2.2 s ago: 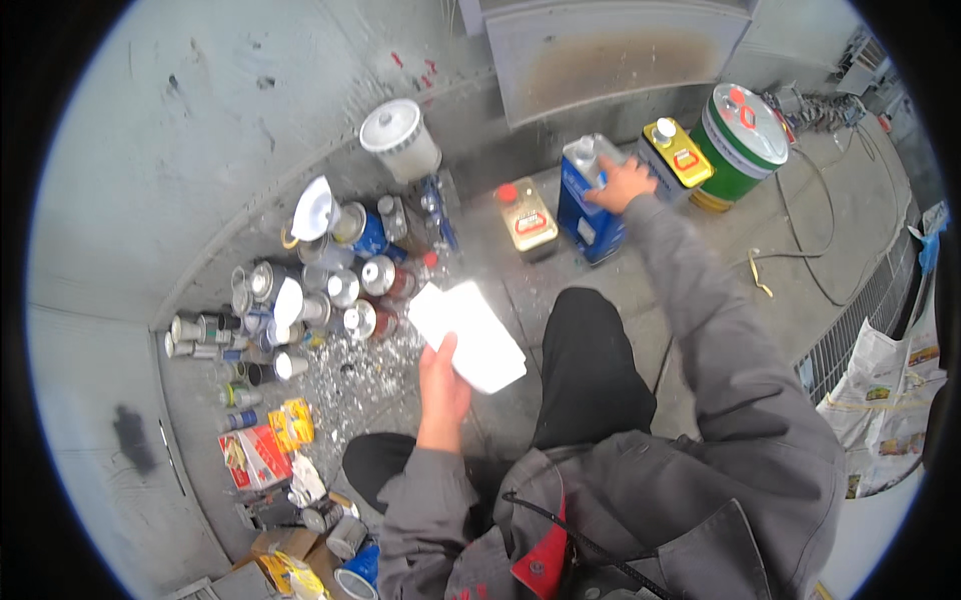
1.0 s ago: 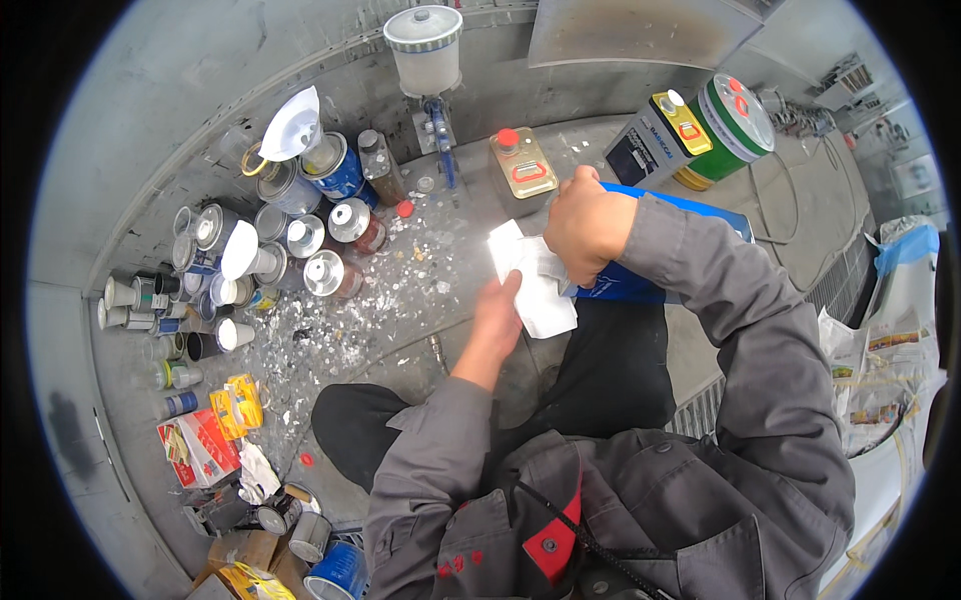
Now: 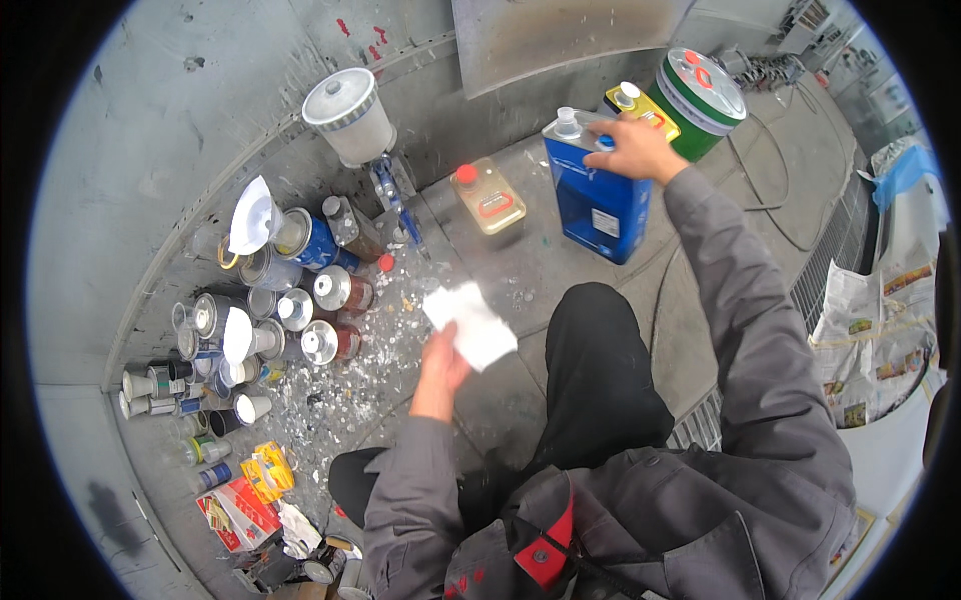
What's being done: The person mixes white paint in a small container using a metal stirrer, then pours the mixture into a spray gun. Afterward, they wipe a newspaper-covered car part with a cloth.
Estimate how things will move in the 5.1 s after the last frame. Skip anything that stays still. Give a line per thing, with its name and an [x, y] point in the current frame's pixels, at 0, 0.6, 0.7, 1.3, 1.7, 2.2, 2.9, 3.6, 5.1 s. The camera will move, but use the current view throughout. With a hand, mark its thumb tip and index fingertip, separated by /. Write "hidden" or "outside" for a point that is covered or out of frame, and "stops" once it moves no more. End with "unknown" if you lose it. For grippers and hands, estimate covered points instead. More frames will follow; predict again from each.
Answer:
blue rectangular solvent can: [598, 189] [545, 165] [544, 165] [552, 164] stops
white wiping cloth: [471, 324] [450, 357] [452, 355] [454, 357] [453, 361] [455, 361] [455, 356] [442, 361] [552, 382]
small blue screw cap: [605, 142] [560, 152] [558, 151] [557, 152] [558, 151] [538, 116] stops
left hand: [450, 320]/[461, 311] [437, 355]/[437, 346] [439, 352]/[440, 344] [441, 355]/[441, 346] [439, 357]/[440, 348] [442, 359]/[443, 350] [442, 356]/[443, 346] [433, 359]/[435, 346] [316, 441]/[303, 434]
right hand: [592, 163]/[596, 131] [553, 164]/[570, 152] [557, 162]/[570, 151] [562, 138]/[558, 134] [566, 163]/[570, 147] [543, 126]/[533, 112] [531, 129]/[534, 114] [558, 217]/[563, 211] [554, 354]/[551, 347]

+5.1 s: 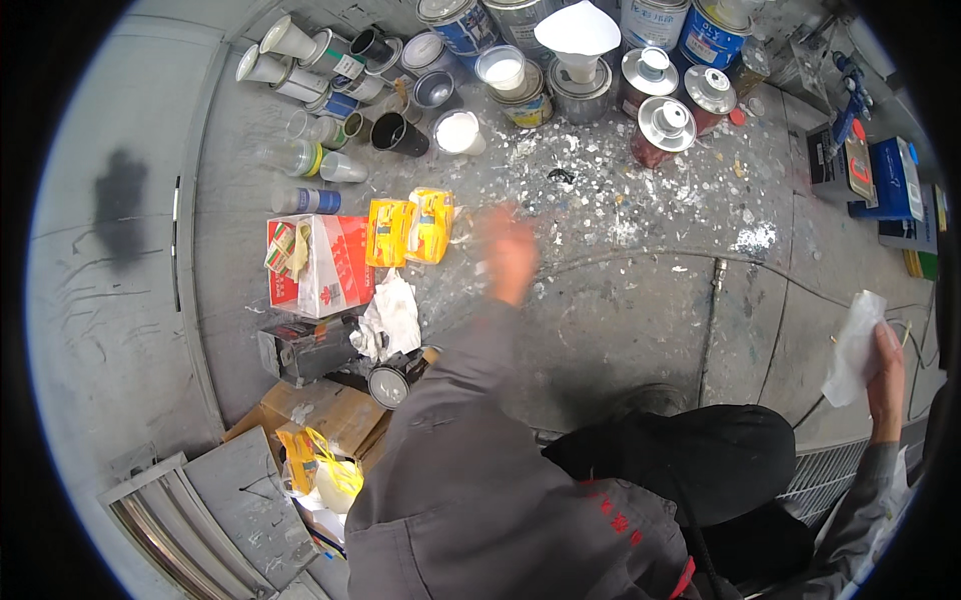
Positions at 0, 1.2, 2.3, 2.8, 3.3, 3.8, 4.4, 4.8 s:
white wiping cloth: [853, 349] [787, 396] [831, 391] [833, 458] [835, 511] [851, 550] [857, 534] [858, 539]
left hand: [527, 226]/[512, 208] [379, 201]/[374, 195] [846, 379]/[839, 378] [849, 445]/[850, 425] [851, 502]/[849, 497] [859, 546]/[856, 540] [863, 532]/[856, 531] [872, 534]/[861, 535]
right hand: [881, 331]/[868, 322] [817, 381]/[805, 364] [858, 416]/[850, 393] [845, 464]/[846, 449] [852, 514]/[856, 495] [861, 556]/[870, 542] [863, 542]/[863, 528] [864, 544]/[857, 537]

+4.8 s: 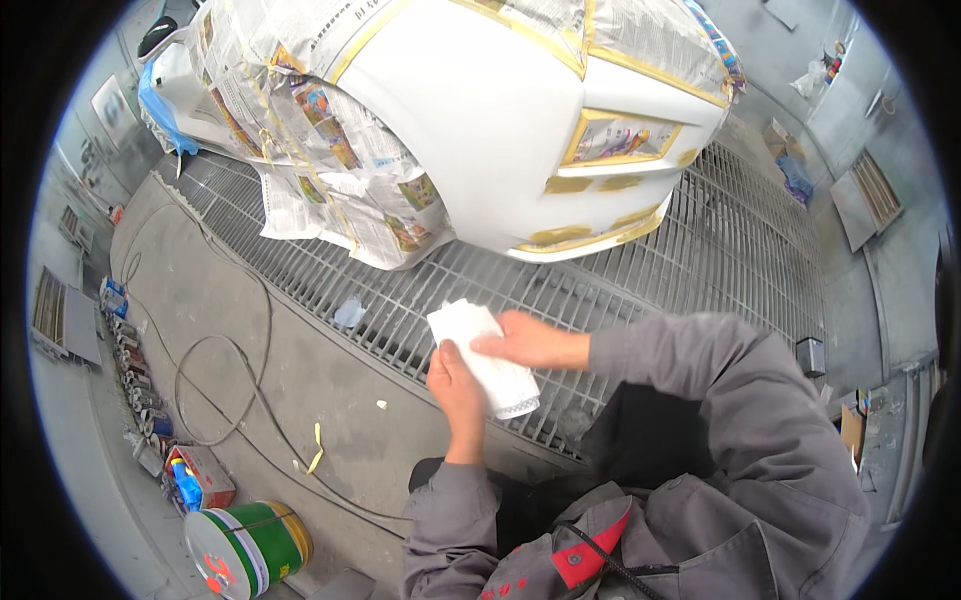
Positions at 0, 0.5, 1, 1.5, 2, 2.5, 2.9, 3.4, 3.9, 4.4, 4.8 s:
white wiping cloth: [483, 357] [452, 384] [435, 307] [475, 327] [543, 98] [478, 41] [469, 38] [518, 72] [531, 84] [437, 120] [457, 34]
left hand: [443, 342]/[465, 343] [418, 357]/[415, 359] [392, 325]/[405, 325] [460, 348]/[461, 345] [450, 354]/[450, 357] [459, 358]/[455, 356] [461, 360]/[458, 357] [468, 361]/[465, 357] stops
right hand: [474, 346]/[474, 344] [444, 375]/[422, 370] [436, 285]/[417, 300] [468, 323]/[464, 323] [552, 111]/[523, 76] [500, 63]/[456, 24] [475, 63]/[453, 23] [535, 96]/[514, 54] [542, 107]/[531, 64] [467, 128]/[422, 109] [486, 54]/[442, 17]

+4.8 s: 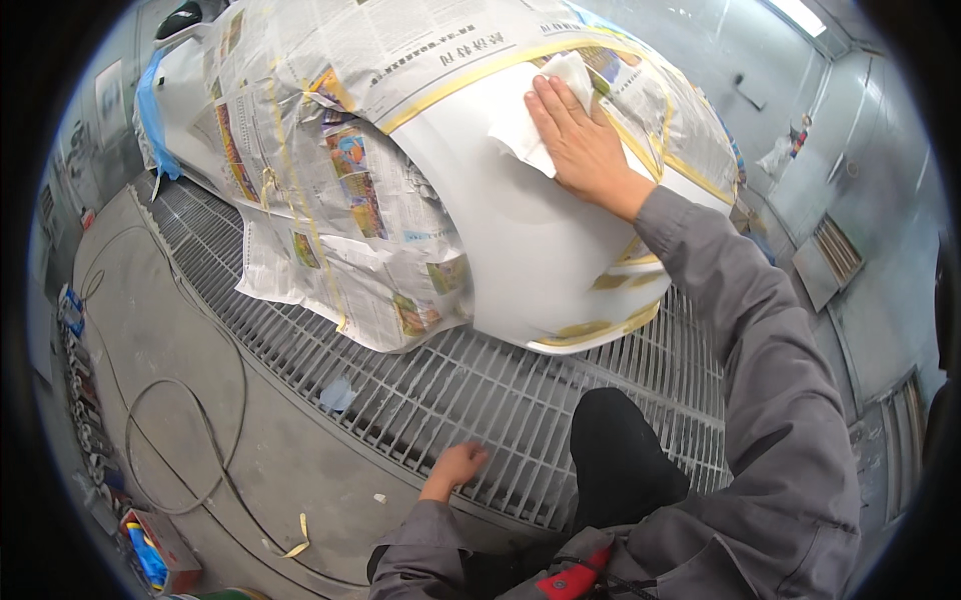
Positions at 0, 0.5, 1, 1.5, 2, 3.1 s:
white wiping cloth: [542, 112] [439, 141] [443, 174] [466, 156] [481, 255] [445, 184]
right hand: [563, 141]/[534, 91] [466, 148]/[428, 117] [470, 175]/[428, 153] [499, 165]/[451, 138] [501, 264]/[464, 241] [474, 189]/[431, 163]

